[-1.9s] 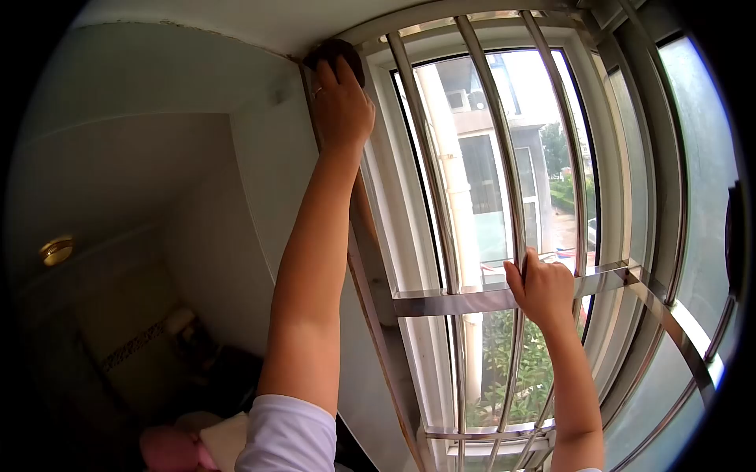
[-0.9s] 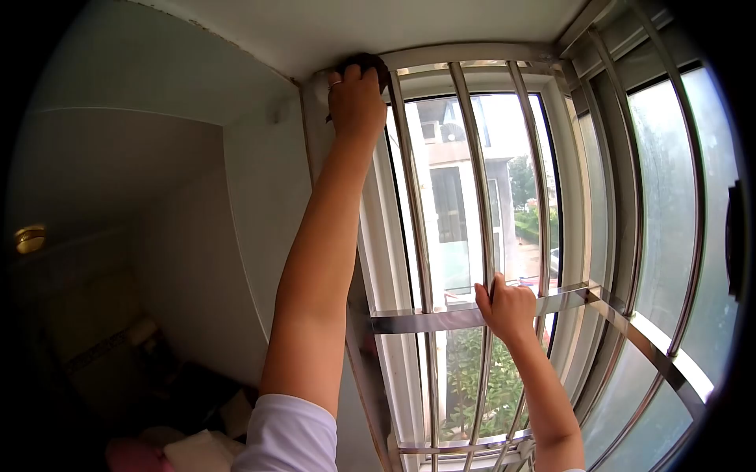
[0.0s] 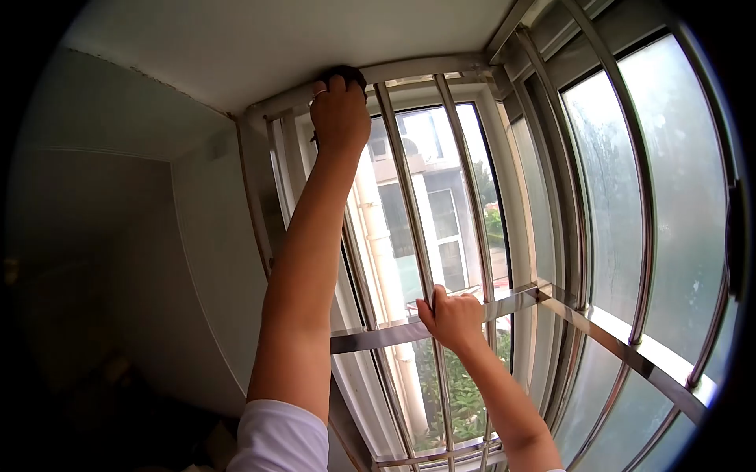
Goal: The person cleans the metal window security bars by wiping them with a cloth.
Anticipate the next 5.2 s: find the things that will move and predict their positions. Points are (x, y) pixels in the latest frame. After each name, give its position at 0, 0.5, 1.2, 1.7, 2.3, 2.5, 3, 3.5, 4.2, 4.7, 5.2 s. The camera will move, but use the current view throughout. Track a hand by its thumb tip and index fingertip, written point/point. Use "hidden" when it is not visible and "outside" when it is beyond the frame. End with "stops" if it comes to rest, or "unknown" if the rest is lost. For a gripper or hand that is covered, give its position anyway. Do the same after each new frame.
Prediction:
dark brown cloth: (344, 76) (382, 67) (444, 56) (447, 84) (506, 76) (503, 75) (462, 87) (390, 94) (336, 145) (337, 138) (343, 256)
left hand: (350, 104)/(350, 93) (383, 96)/(384, 82) (444, 83)/(449, 71) (448, 110)/(453, 94) (500, 105)/(505, 84) (500, 99)/(504, 81) (461, 116)/(468, 94) (406, 116)/(392, 92) (344, 165)/(334, 136) (341, 136)/(335, 118) (334, 269)/(344, 240)

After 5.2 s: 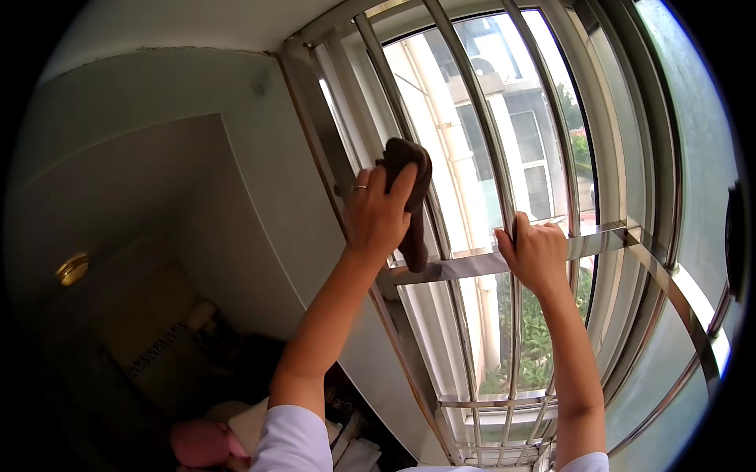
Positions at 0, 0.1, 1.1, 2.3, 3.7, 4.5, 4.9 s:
dark brown cloth: (410, 177) (382, 144) (407, 249) (356, 63) outside (633, 212) (605, 226)
left hand: (401, 192)/(409, 159) (373, 165)/(383, 127) (398, 270)/(402, 256) (345, 35)/(339, 9) (580, 16)/outside (620, 234)/(628, 224) (589, 238)/(608, 222)
right hand: (501, 230)/(520, 232) (501, 229)/(519, 231) (503, 233)/(520, 229) (503, 229)/(520, 232) (503, 234)/(521, 237) (503, 233)/(521, 232) (507, 280)/(515, 259)

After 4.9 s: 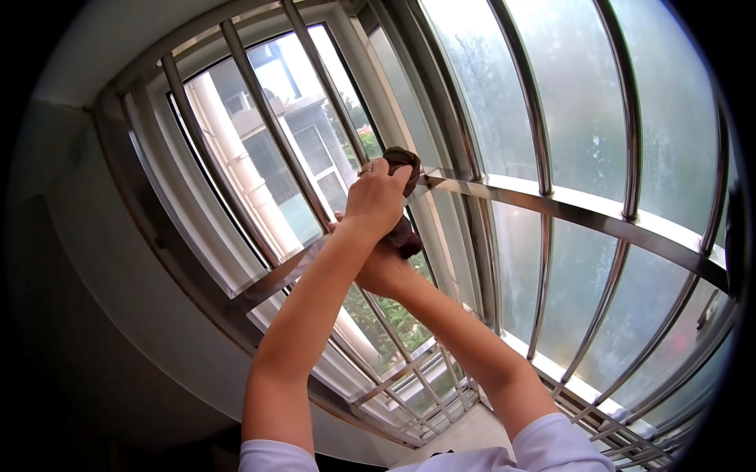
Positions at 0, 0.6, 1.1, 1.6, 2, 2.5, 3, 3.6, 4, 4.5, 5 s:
dark brown cloth: (404, 177) (439, 153) (424, 190) (428, 201) (391, 219) (389, 226) (309, 275) (306, 277) (269, 285) (270, 288) (267, 271)
left hand: (394, 192)/(406, 173) (431, 180)/(442, 161) (409, 193)/(408, 184) (412, 190)/(405, 175) (376, 226)/(379, 208) (372, 212)/(362, 197) (298, 275)/(291, 249) (292, 271)/(295, 255) (249, 270)/(233, 240) (260, 263)/(260, 236) (261, 293)/(256, 275)
right hand: (338, 257)/(336, 237) (501, 218)/(498, 194) (503, 200)/(503, 183) (497, 196)/(499, 182) (499, 196)/(497, 180) (496, 192)/(494, 177) (496, 200)/(493, 176) (498, 193)/(494, 174) (469, 193)/(466, 178) (285, 243)/(272, 225) (281, 246)/(282, 244)

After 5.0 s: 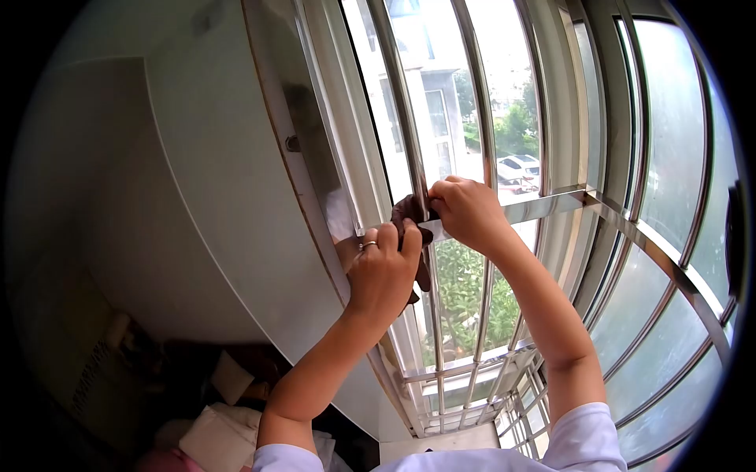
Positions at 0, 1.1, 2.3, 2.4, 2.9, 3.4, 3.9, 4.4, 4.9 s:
dark brown cloth: (412, 222) (445, 216) (472, 217) (466, 227) (479, 223) (532, 196) (527, 201) (544, 183) (539, 193)
left hand: (398, 243)/(403, 222) (437, 198)/(429, 169) (458, 253)/(466, 230) (452, 270)/(461, 252) (462, 236)/(465, 205) (518, 170)/(528, 136) (523, 172)/(527, 152) (536, 214)/(539, 201) (535, 221)/(537, 220)
right hand: (436, 201)/(435, 199) (517, 181)/(507, 161) (515, 193)/(520, 192) (500, 189)/(506, 191) (519, 209)/(524, 209) (569, 163)/(563, 149) (541, 183)/(526, 167) (561, 182)/(559, 167) (561, 194)/(562, 192)

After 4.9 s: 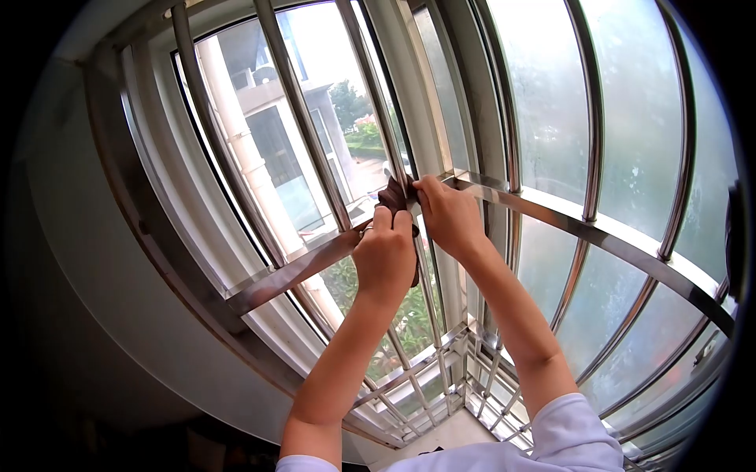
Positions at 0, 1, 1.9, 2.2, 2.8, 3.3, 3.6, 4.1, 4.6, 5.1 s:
dark brown cloth: (397, 198) (399, 146) (486, 182) (481, 171) (490, 169) (496, 204) (489, 194) (495, 204) (493, 192) (500, 211)
left hand: (399, 229)/(401, 227) (371, 166)/(367, 143) (463, 139)/(470, 139) (455, 132)/(483, 131) (472, 164)/(467, 130) (478, 238)/(482, 221) (464, 209)/(472, 193) (480, 237)/(483, 220) (493, 198)/(476, 197) (500, 195)/(488, 201)
right hand: (422, 191)/(424, 189) (430, 117)/(425, 111) (538, 167)/(524, 132) (536, 170)/(514, 146) (542, 148)/(541, 137) (534, 178)/(523, 173) (529, 181)/(529, 178) (529, 177)/(526, 176) (532, 182)/(528, 180) (623, 192)/(607, 175)

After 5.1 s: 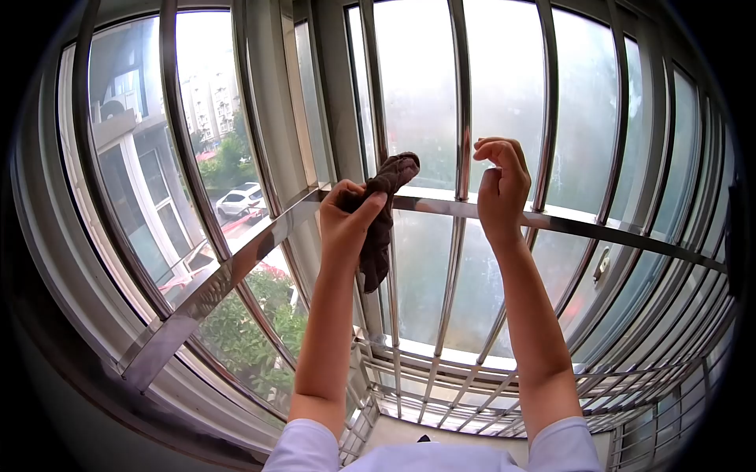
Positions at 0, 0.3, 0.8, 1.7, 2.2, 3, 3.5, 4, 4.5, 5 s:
dark brown cloth: (382, 206) (423, 194) (451, 191) (445, 199) (428, 186) (527, 190) (519, 204) (531, 198) (531, 195) (573, 172)
left hand: (380, 192)/(368, 200) (432, 180)/(417, 181) (432, 200)/(442, 181) (434, 230)/(446, 209) (417, 187)/(423, 169) (502, 183)/(514, 172) (507, 234)/(517, 218) (517, 206)/(519, 197) (513, 204)/(514, 190) (560, 172)/(561, 155)
right hand: (494, 168)/(480, 156) (452, 168)/(447, 165) (490, 194)/(492, 196) (479, 197)/(486, 199) (510, 185)/(510, 183) (558, 191)/(555, 193) (556, 204)/(557, 209) (565, 219)/(566, 223) (563, 217)/(563, 222) (633, 183)/(626, 180)

